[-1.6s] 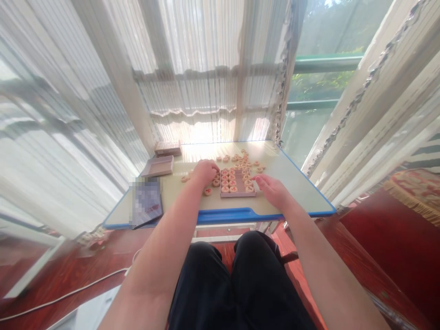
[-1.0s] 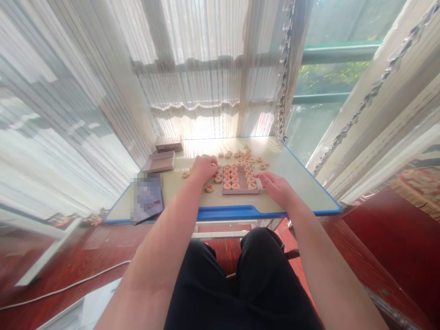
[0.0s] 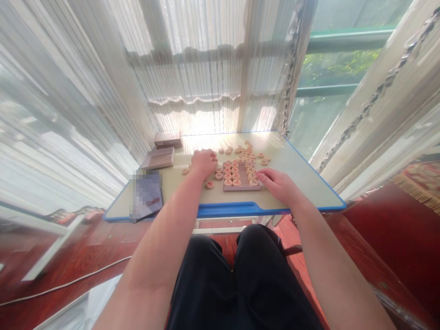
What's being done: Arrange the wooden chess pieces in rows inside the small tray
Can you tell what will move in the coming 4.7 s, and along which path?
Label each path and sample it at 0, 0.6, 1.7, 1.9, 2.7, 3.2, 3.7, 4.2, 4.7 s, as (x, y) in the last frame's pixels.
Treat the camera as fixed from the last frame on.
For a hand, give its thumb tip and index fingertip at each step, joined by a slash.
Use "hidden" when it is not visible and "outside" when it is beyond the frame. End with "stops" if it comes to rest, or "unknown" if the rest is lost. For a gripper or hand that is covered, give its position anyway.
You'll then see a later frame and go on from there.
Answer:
round wooden chess piece: hidden (215, 155) (214, 153) (221, 151) (237, 154) (237, 154) (244, 164) stops
left hand: (215, 162)/(215, 159) (214, 157)/(218, 155) (217, 153)/(217, 153) (222, 152)/(221, 151) (240, 156)/(239, 154) (241, 157)/(241, 151) (229, 153)/(229, 158) (231, 155)/(230, 162) (230, 155)/(229, 162)
right hand: (258, 176)/(255, 177) (259, 175)/(256, 177) (261, 170)/(258, 174) (256, 159)/(253, 158) (241, 158)/(237, 153) (242, 157)/(237, 151) (241, 165)/(241, 164) (242, 170)/(243, 170) (243, 170)/(242, 169)

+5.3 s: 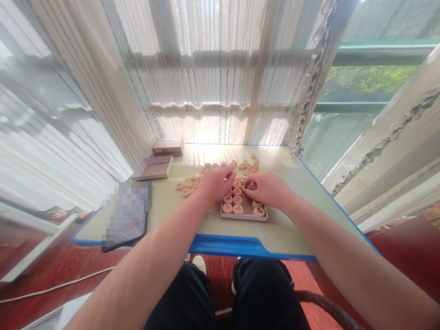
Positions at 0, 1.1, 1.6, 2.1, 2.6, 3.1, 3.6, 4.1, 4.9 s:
left hand: (234, 173)/(231, 181) (231, 169)/(230, 176) (207, 153)/(213, 162) (213, 171)/(223, 167) (215, 175)/(224, 172) (217, 178)/(227, 177) (217, 179)/(227, 172) (218, 179)/(230, 174) (220, 176)/(226, 181)
right hand: (247, 189)/(246, 188) (249, 188)/(245, 187) (248, 188)/(245, 187) (253, 175)/(248, 175) (261, 175)/(251, 174) (249, 174)/(245, 178) (255, 175)/(247, 175) (257, 175)/(252, 178) (265, 179)/(252, 180)

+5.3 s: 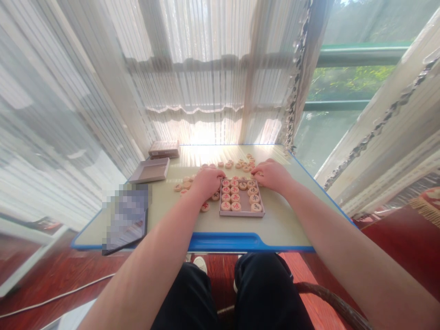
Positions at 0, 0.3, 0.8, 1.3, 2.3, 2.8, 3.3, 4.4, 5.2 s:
round wooden chess piece: hidden (252, 172) (252, 173) (248, 173) (243, 181) stops
right hand: (256, 175)/(251, 175) (252, 174)/(251, 175) (251, 175)/(250, 174) (249, 176)/(245, 171) (244, 185)/(240, 183) (245, 184)/(241, 183) (249, 179)/(244, 178) (244, 187)/(253, 195) (244, 189)/(252, 195)

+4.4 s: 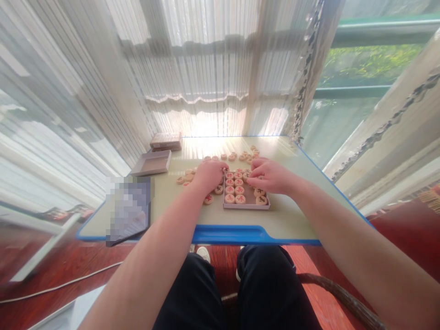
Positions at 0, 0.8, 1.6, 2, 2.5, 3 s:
right hand: (248, 180)/(258, 188) (249, 181)/(257, 188) (250, 170)/(255, 178) (250, 170)/(254, 179) (250, 170)/(253, 179) (254, 166)/(260, 177)

